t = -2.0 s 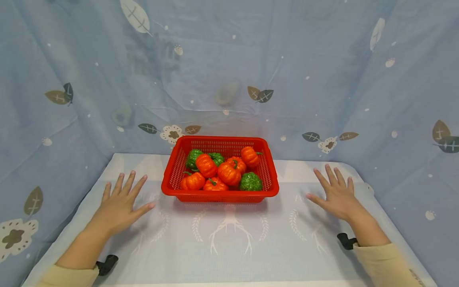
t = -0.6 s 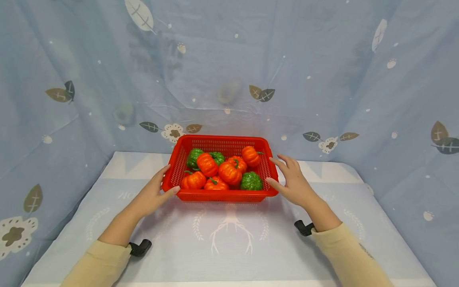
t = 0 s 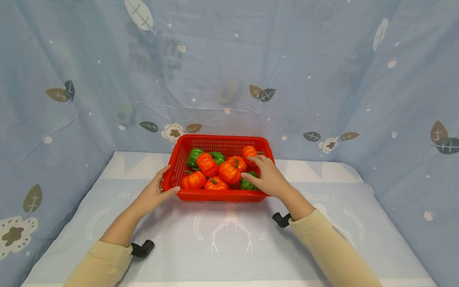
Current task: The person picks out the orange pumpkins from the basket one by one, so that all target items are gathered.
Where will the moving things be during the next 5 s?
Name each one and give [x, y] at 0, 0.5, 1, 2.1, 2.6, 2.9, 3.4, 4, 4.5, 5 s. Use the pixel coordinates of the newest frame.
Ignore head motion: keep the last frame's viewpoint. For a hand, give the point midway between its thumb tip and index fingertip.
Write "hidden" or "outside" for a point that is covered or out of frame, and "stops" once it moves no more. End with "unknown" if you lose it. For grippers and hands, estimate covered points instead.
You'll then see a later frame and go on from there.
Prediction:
orange toy pumpkin: [230, 173] [229, 172] [229, 172] [249, 163] [278, 158] [287, 157] [290, 161] stops
right hand: [243, 167] [233, 169] [232, 172] [249, 162] [278, 158] [288, 158] [291, 161] stops

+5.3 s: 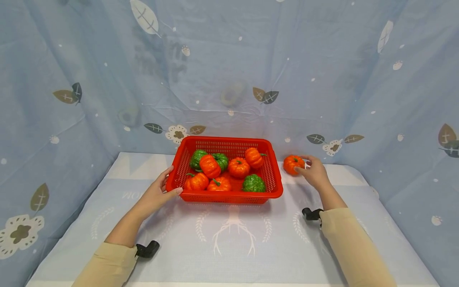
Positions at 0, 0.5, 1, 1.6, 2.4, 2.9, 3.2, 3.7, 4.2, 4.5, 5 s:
orange toy pumpkin: [219, 186] [219, 186] [219, 186] [219, 186] [219, 185] [218, 185] [218, 184] [224, 179] [239, 168] [257, 162] [292, 157]
right hand: [297, 163] [281, 162] [253, 163] [226, 171] [220, 181] [219, 181] [218, 180] [224, 173] [242, 162] [262, 157] [300, 153]

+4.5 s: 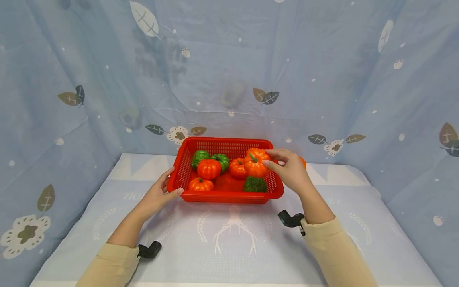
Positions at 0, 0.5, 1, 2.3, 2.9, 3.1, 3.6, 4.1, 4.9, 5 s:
orange toy pumpkin: [257, 163] [292, 158] [314, 159] [317, 169] stops
right hand: [262, 158] [300, 154] [323, 157] [326, 167] [324, 169] [322, 169] [323, 167] [310, 160] [258, 164] [249, 165]

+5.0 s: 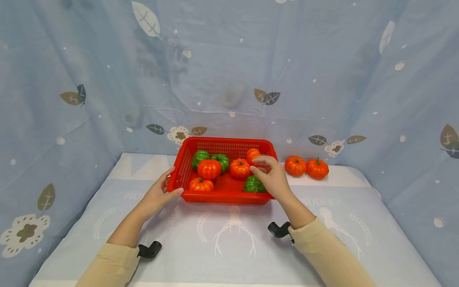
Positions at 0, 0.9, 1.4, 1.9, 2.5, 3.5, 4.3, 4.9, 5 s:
orange toy pumpkin: [209, 169] [209, 169] [209, 169] [209, 169] [210, 166] [256, 154] [300, 162] [327, 177] [330, 178]
right hand: [249, 165] [214, 163] [210, 163] [209, 165] [210, 161] [259, 150] [304, 158] [328, 171] [331, 173]

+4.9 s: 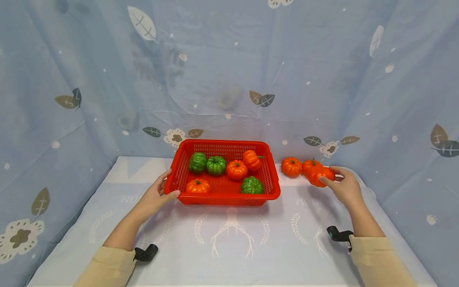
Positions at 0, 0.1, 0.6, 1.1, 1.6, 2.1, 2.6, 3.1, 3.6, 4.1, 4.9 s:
orange toy pumpkin: [322, 177] [325, 179] [335, 183] [339, 190] [337, 187] [336, 185] [333, 184] [334, 183] [341, 177] [339, 175] [335, 174]
right hand: [323, 172] [326, 173] [337, 177] [338, 184] [337, 182] [337, 177] [336, 177] [335, 180] [345, 172] [347, 172] [340, 173]

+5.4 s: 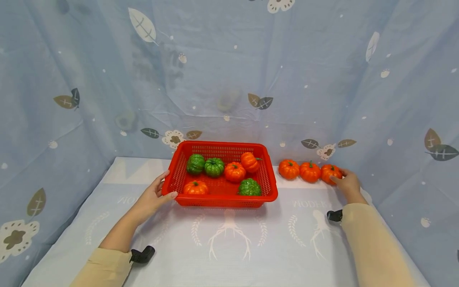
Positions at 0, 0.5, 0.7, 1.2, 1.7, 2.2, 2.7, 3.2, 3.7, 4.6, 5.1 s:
right hand: [336, 174] [337, 174] [336, 173] [331, 171] [310, 170] [278, 170] [249, 170] [223, 170] [204, 172] [196, 183] [193, 181]

